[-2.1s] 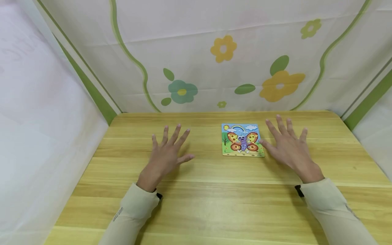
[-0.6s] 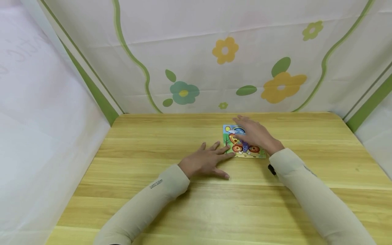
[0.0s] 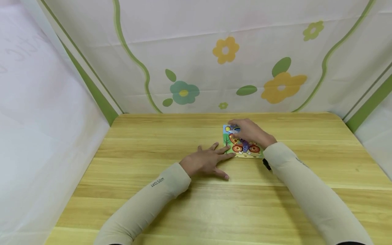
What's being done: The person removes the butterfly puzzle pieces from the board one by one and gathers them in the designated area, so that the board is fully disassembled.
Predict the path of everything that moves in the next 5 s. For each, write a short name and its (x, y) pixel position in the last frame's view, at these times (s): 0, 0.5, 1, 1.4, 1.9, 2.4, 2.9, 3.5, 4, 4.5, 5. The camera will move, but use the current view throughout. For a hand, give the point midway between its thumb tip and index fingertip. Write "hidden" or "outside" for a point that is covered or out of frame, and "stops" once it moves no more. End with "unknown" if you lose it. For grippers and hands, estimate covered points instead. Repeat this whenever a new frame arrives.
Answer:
sun puzzle piece: (232, 131) (231, 131) (231, 130) (231, 130) (232, 130) (232, 130) (231, 130) (231, 129) (232, 130) (233, 130) (247, 124)
right hand: (230, 130) (229, 130) (229, 130) (229, 131) (229, 131) (229, 131) (229, 131) (229, 131) (230, 131) (232, 131) (246, 124)

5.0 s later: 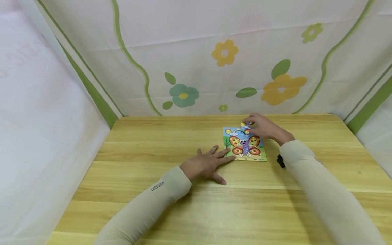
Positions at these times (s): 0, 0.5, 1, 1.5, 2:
sun puzzle piece: (247, 127) (268, 126) stops
right hand: (246, 127) (269, 125) stops

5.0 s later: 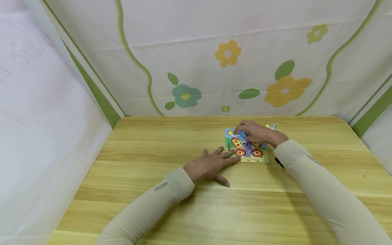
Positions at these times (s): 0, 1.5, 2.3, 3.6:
rainbow puzzle piece: (243, 134) (250, 132) (282, 126) (286, 128)
right hand: (240, 137) (248, 132) (280, 127) (289, 130)

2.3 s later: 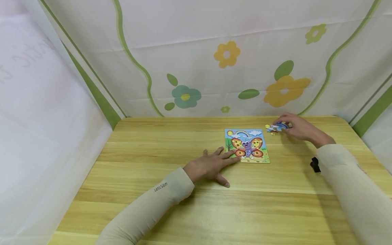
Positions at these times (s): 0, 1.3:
right hand: (280, 127) (288, 130)

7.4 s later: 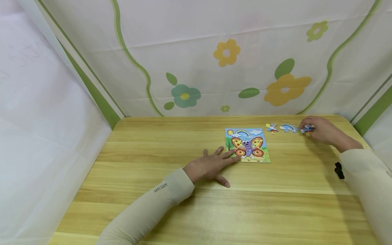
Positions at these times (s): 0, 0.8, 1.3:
right hand: (309, 132) (311, 131) (285, 129)

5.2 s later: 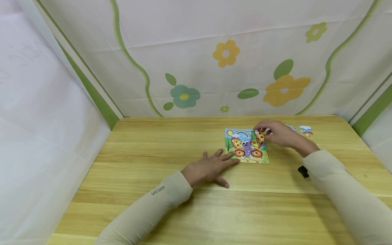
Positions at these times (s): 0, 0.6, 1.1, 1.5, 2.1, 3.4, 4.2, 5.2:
butterfly wing and tree puzzle piece: (258, 137) (273, 138) (274, 140) (274, 140) (272, 141) hidden hidden hidden
right hand: (260, 134) (276, 136) (277, 138) (277, 139) (266, 137) (247, 143) stops

